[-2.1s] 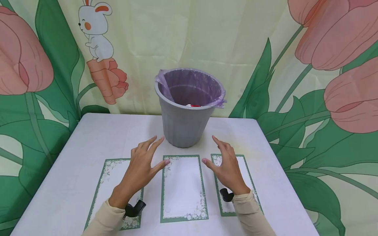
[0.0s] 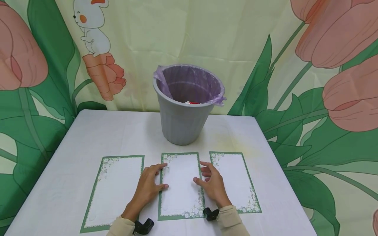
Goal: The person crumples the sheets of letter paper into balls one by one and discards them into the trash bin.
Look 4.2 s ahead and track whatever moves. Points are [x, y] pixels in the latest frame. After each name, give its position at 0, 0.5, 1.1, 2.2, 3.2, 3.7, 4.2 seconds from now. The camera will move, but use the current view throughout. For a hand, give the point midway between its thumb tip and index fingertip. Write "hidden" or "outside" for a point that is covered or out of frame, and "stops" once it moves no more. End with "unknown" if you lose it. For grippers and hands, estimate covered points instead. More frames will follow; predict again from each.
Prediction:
green-bordered letter paper: [181, 185] [180, 185] [181, 182] [180, 174] [184, 177] [181, 172] [178, 170]
left hand: [169, 177] [169, 176] [168, 174] [165, 164] [178, 172] [175, 170] [173, 168]
right hand: [199, 172] [198, 174] [199, 174] [197, 178] [197, 166] [193, 161] [189, 161]

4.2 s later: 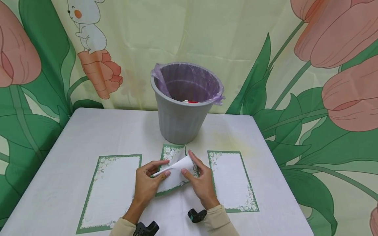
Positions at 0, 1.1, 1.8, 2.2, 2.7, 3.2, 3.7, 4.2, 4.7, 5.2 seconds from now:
right hand: [187, 161] [182, 164] [180, 164] [179, 165] [178, 166] [177, 168] [177, 168] [178, 166] [178, 163] [174, 166]

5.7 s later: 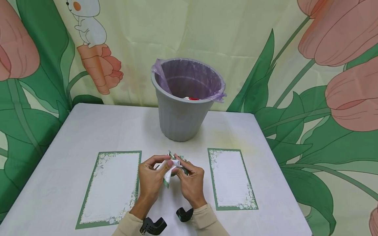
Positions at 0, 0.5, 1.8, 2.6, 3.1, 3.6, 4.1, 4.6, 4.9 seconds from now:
left hand: [173, 160] [176, 164] [173, 162] [174, 161] [174, 166] [178, 165] [176, 167] [169, 162] [173, 164]

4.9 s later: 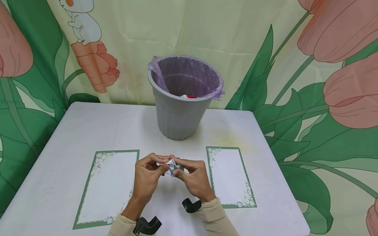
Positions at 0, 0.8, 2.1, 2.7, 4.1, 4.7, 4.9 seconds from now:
green-bordered letter paper: [172, 167] [168, 164] [171, 159] [166, 161] stops
left hand: [171, 164] [172, 163] [175, 158] [171, 158] stops
right hand: [173, 165] [174, 158] [177, 155] [173, 164] [171, 162] stops

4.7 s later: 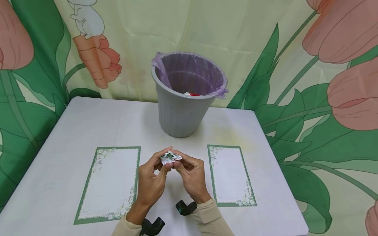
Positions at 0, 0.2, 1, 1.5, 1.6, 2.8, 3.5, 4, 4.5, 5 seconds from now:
right hand: [174, 157] [174, 157] [176, 157] [172, 157] [172, 156] [173, 157] [175, 155] [173, 156] [180, 155] [183, 155]

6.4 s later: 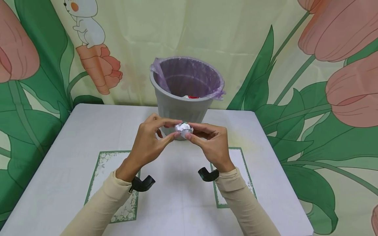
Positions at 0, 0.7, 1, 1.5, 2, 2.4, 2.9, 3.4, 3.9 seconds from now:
green-bordered letter paper: [184, 130] [189, 110] [190, 102] [190, 92] [191, 81] [191, 76] [190, 76] [174, 93] [174, 93]
left hand: [181, 129] [186, 109] [188, 101] [189, 90] [189, 80] [190, 76] [189, 76] [185, 74] [170, 82]
right hand: [189, 130] [194, 110] [195, 102] [195, 91] [195, 79] [194, 76] [194, 76] [196, 72] [194, 82]

